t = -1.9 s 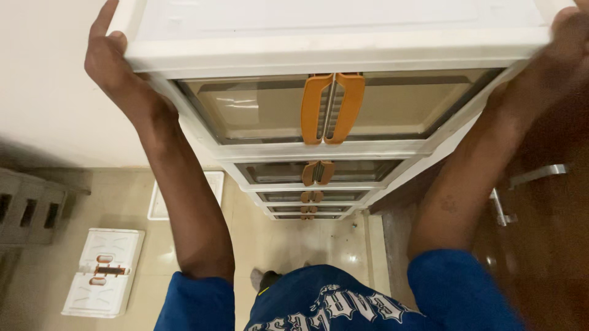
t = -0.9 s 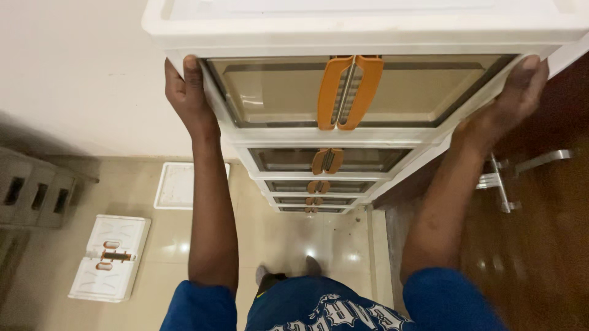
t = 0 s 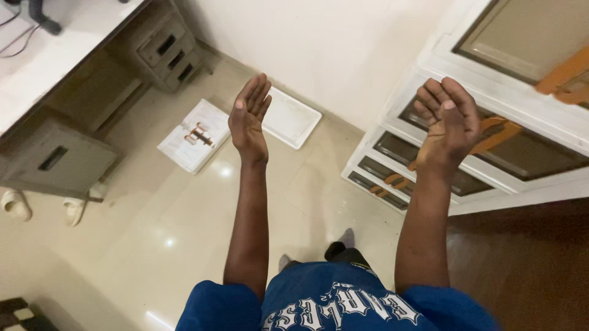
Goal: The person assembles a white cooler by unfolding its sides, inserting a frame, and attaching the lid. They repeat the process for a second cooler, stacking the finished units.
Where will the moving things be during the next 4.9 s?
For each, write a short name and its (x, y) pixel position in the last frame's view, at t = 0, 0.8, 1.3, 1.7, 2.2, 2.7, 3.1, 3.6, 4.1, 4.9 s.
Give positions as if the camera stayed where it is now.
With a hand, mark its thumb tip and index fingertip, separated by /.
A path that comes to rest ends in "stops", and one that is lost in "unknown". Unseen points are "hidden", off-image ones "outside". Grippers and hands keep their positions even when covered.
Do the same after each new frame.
white folding cooler box with orange handles: (196, 135) (196, 135) (196, 135) (196, 135) (196, 135) (196, 135) (196, 135) (196, 135) (196, 135) (185, 131)
left hand: (236, 101)/(253, 76) (62, 176)/(77, 142) (47, 152)/(56, 127) (42, 116)/(46, 99) (50, 103)/(56, 95) (82, 114)/(86, 106) (100, 112)/(106, 105) (125, 111)/(131, 105) (139, 112)/(144, 106) (170, 122)/(181, 122)
right hand: (448, 101)/(450, 80) (217, 73)/(217, 55) (143, 61)/(142, 46) (127, 30)/(131, 20) (127, 24)/(129, 21) (124, 54)/(129, 49) (139, 72)/(143, 70) (155, 86)/(157, 82) (159, 95)/(162, 91) (177, 116)/(190, 120)

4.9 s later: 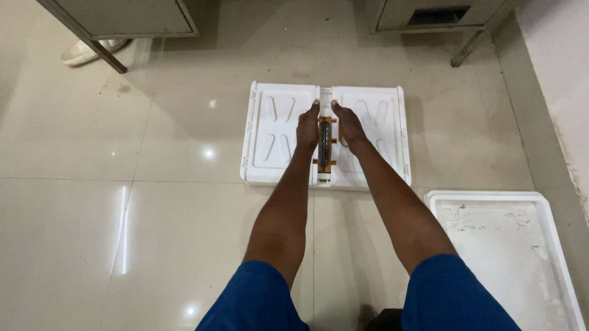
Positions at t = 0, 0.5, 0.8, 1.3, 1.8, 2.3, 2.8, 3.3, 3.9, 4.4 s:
white folding cooler box with orange handles: (325, 136) (324, 134) (325, 132) (325, 137) (342, 147) (347, 156) (351, 158) (351, 158) (353, 156) (347, 156)
left hand: (316, 104)/(324, 113) (316, 107)/(315, 120) (312, 101)/(310, 110) (301, 115)/(288, 99) (268, 104)/(266, 95) (243, 106)/(243, 98) (294, 108)/(289, 100) (279, 113)/(271, 104) (316, 141)/(315, 118) (319, 151)/(318, 121)
right hand: (333, 103)/(335, 117) (328, 112)/(338, 123) (331, 106)/(343, 122) (358, 118)/(377, 95) (439, 121)/(452, 108) (475, 131)/(492, 107) (384, 135)/(392, 112) (367, 145)/(377, 125) (348, 150)/(365, 127) (344, 150)/(355, 127)

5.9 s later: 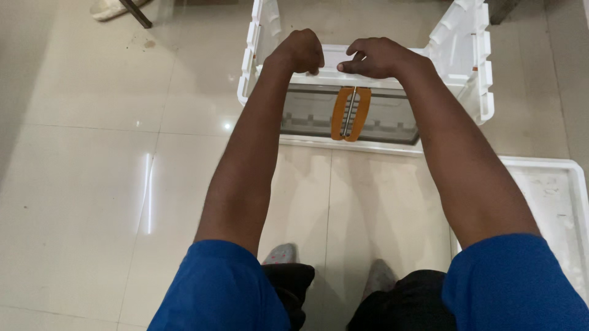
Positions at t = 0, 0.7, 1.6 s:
white folding cooler box with orange handles: (357, 85) (388, 86) (387, 89)
left hand: (315, 72)/(317, 65) (282, 56)/(277, 51) (284, 50)/(281, 44)
right hand: (341, 69)/(351, 57) (353, 100)/(357, 88) (357, 104)/(358, 94)

